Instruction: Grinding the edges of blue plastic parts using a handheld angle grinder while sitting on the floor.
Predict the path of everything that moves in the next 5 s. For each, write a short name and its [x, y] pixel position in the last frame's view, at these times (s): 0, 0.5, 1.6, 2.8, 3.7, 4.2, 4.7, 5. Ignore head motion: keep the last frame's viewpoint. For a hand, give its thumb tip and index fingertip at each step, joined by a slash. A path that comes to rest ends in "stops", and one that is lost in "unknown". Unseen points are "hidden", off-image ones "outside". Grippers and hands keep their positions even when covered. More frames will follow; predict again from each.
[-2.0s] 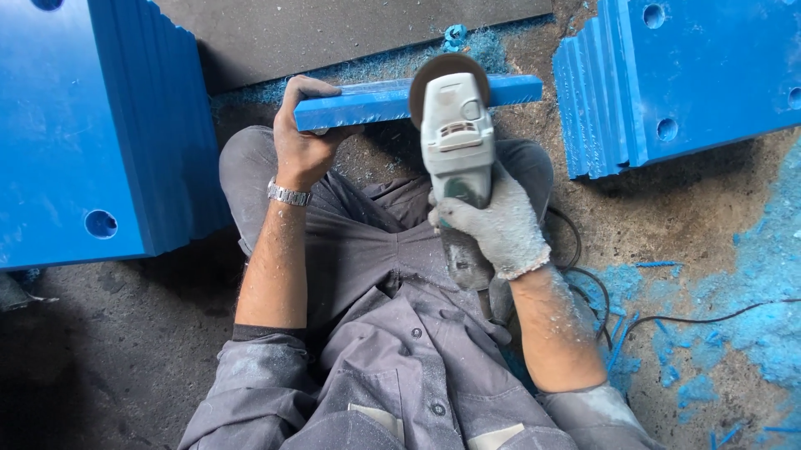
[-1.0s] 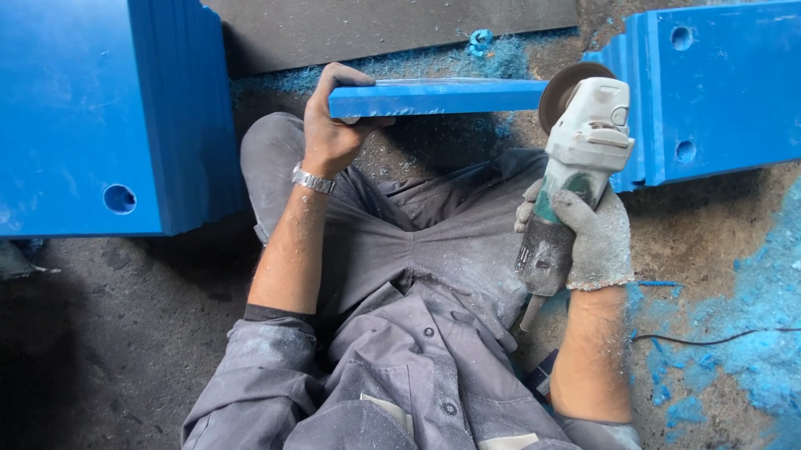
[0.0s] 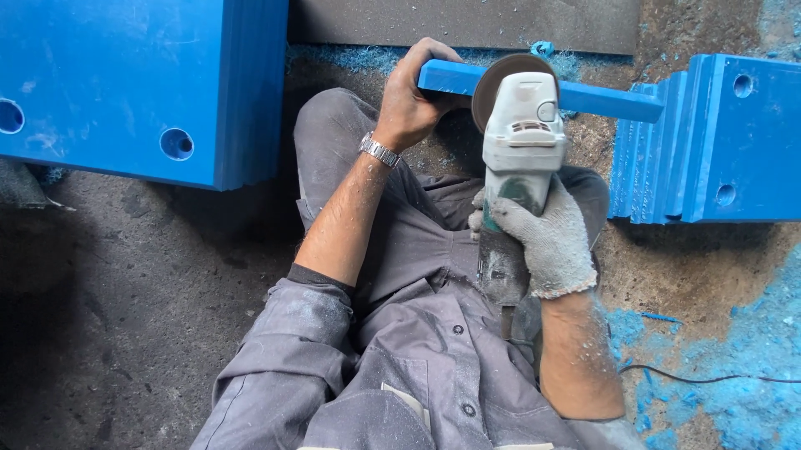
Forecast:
angle grinder: [517, 181] [517, 182] [635, 202] [677, 253] [654, 313] [632, 277] [653, 200] [650, 200]
blue plastic plate with four holes: [541, 91] [535, 94] [539, 98] [531, 112] [565, 60] [517, 102] stops
left hand: [469, 100]/[455, 66] [470, 104]/[452, 67] [476, 111]/[460, 74] [467, 120]/[458, 87] [602, 54]/[602, 19] [425, 94]/[429, 62] [422, 98]/[427, 68] [420, 100]/[428, 71]
right hand: [501, 206]/[507, 173] [501, 200]/[506, 168] [630, 205]/[620, 185] [694, 248]/[656, 230] [666, 317]/[644, 294] [635, 281]/[620, 252] [657, 198]/[650, 178] [656, 193]/[648, 176]

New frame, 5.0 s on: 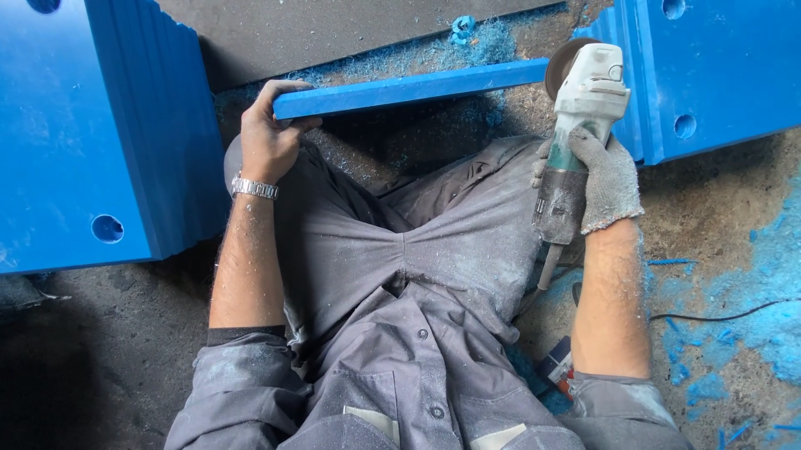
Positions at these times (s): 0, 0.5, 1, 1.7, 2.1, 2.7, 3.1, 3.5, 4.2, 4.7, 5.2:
angle grinder: [577, 141] [461, 152] [586, 133] [415, 151] [386, 145] [339, 157] [364, 163] [415, 149] [636, 248] [625, 281] [613, 257]
blue plastic plate with four holes: [417, 87] [410, 90] [414, 89] [410, 81] [422, 72] [424, 71] [427, 74] [421, 78] [429, 86] [420, 94] [440, 80]
left hand: [314, 118]/[307, 89] [317, 120]/[306, 90] [320, 120]/[307, 91] [315, 117]/[295, 89] [316, 111]/[301, 84] [314, 110]/[299, 79] [319, 112]/[305, 83] [316, 116]/[304, 88] [404, 101]/[392, 51] [535, 92]/[547, 59] [382, 70]/[370, 19]
right hand: [576, 133]/[572, 116] [444, 161]/[448, 144] [596, 118]/[580, 115] [405, 154]/[405, 140] [375, 145]/[374, 135] [327, 160]/[330, 146] [354, 165]/[349, 152] [408, 133]/[399, 138] [650, 246]/[627, 228] [634, 284]/[613, 253] [625, 271]/[600, 231]

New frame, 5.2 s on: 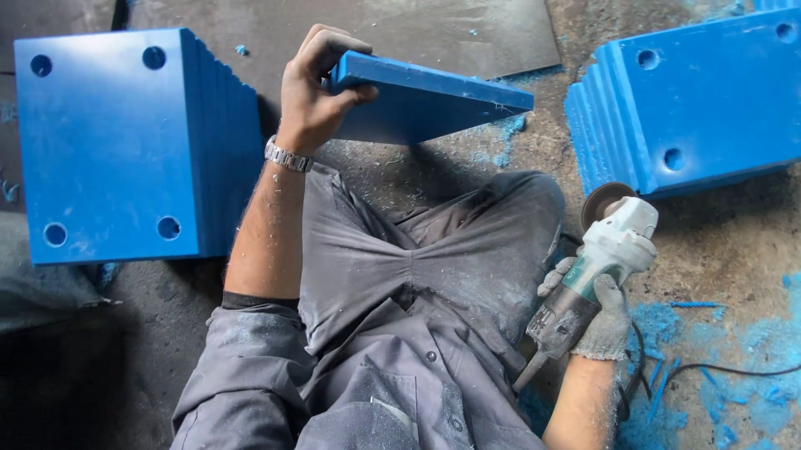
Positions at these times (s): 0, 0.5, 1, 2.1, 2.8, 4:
angle grinder: [593, 271] [526, 237] [524, 212] [404, 160] [418, 166] [352, 180]
blue plastic plate with four holes: [423, 103] [357, 103] [401, 112] [398, 122] [396, 118] [390, 116]
left hand: [376, 93]/[365, 53] [313, 106]/[288, 87] [351, 134]/[332, 107] [352, 146]/[330, 116] [350, 143]/[327, 114] [352, 145]/[332, 120]
right hand: [601, 282]/[583, 249] [537, 251]/[523, 221] [529, 232]/[529, 195] [407, 187]/[419, 165] [429, 177]/[435, 164] [375, 188]/[383, 174]

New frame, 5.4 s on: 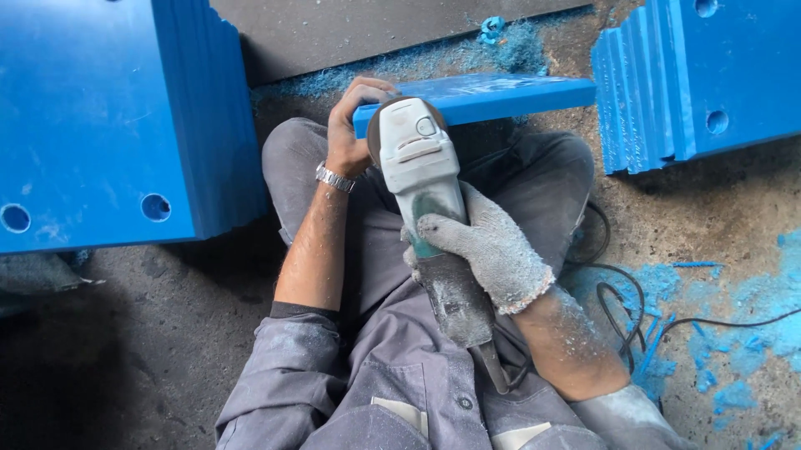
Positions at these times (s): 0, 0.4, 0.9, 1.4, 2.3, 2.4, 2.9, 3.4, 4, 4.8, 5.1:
angle grinder: [432, 215] [659, 204] [677, 269] [660, 247] [638, 254] stops
blue plastic plate with four holes: [473, 100] [469, 110] [441, 70] [427, 69] [480, 145] [478, 152] [323, 158] [36, 147] [75, 158] stops
blue plastic plate with four holes: [753, 60] [753, 60] [753, 60] [753, 60] [753, 60] [753, 60] [753, 60] [753, 60] [753, 60] [736, 128] [668, 168]
left hand: [406, 131]/[391, 106] [412, 137]/[393, 108] [398, 97]/[341, 65] [350, 82]/[311, 56] [414, 157]/[398, 148] [425, 185]/[388, 160] [282, 304]/[226, 243] [16, 252]/[25, 233] [170, 197]/[153, 188] [487, 234]/[482, 226] [552, 186]/[542, 183]
right hand: [424, 221]/[417, 195] [675, 207]/[629, 194] [648, 278]/[690, 260] [610, 259]/[672, 253] [618, 188]/[576, 177] [591, 171]/[540, 171] [443, 213]/[429, 204] [124, 179]/[137, 161] [410, 159]/[404, 156] [618, 198]/[660, 171] [539, 241]/[566, 200]

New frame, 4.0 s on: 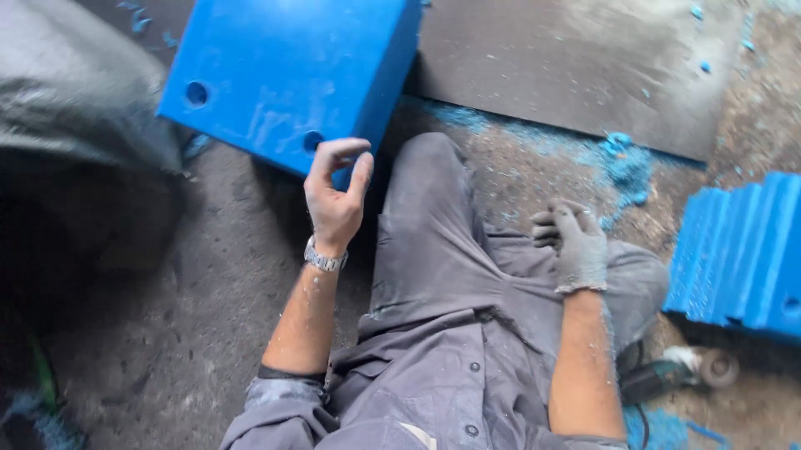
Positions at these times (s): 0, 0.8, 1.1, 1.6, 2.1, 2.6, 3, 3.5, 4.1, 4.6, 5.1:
angle grinder: [673, 373] [673, 373] [673, 373] [673, 373] [673, 373] [673, 373] [691, 382] [668, 393] [737, 417] [763, 368] [736, 349]
blue plastic plate with four holes: [791, 269] [777, 273] [684, 270] [586, 241] [539, 209] [542, 190] [529, 176] [532, 182] [545, 186] stops
left hand: [360, 156]/[351, 142] [585, 304]/[579, 294] [654, 285]/[637, 277] [594, 242]/[572, 230] [505, 199]/[481, 180] [529, 215]/[506, 163] [520, 199]/[511, 163] [529, 200]/[520, 162] [531, 201]/[512, 157] stops
right hand: [553, 209]/[545, 203] [699, 320]/[752, 313] [618, 328]/[662, 303] [724, 368]/[719, 358] [708, 298]/[704, 282] [700, 269]/[697, 255] [668, 379]/[685, 396] [639, 378]/[656, 405] [742, 437]/[714, 393] [776, 387]/[749, 347] [728, 360]/[718, 328]

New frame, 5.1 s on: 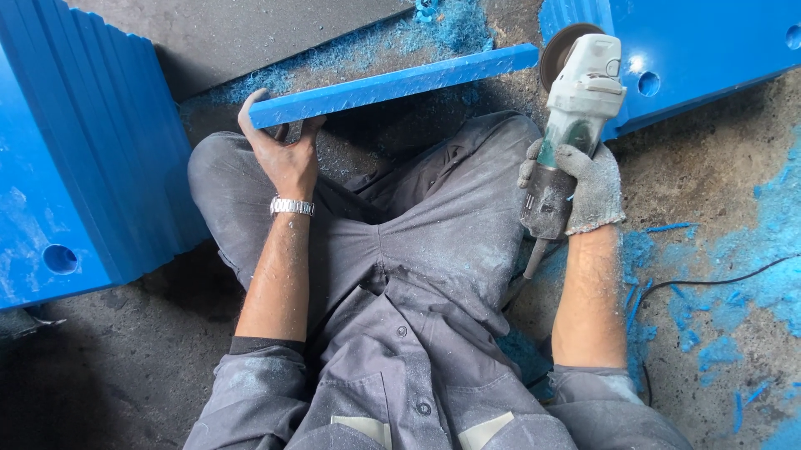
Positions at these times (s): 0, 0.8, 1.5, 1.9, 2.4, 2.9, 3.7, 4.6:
angle grinder: [572, 135] [462, 145] [468, 138] [531, 126] [368, 157] [385, 154] [297, 182] [297, 176]
blue plastic plate with four holes: [394, 86] [395, 85] [394, 78] [391, 86] [395, 80] [396, 78] [394, 72] [387, 70]
right hand: [560, 151]/[553, 124] [452, 173]/[455, 149] [464, 163]/[470, 132] [528, 131]/[522, 118] [375, 179]/[381, 154] [402, 169]/[406, 143] [334, 194]/[340, 170] [341, 172]/[350, 153]

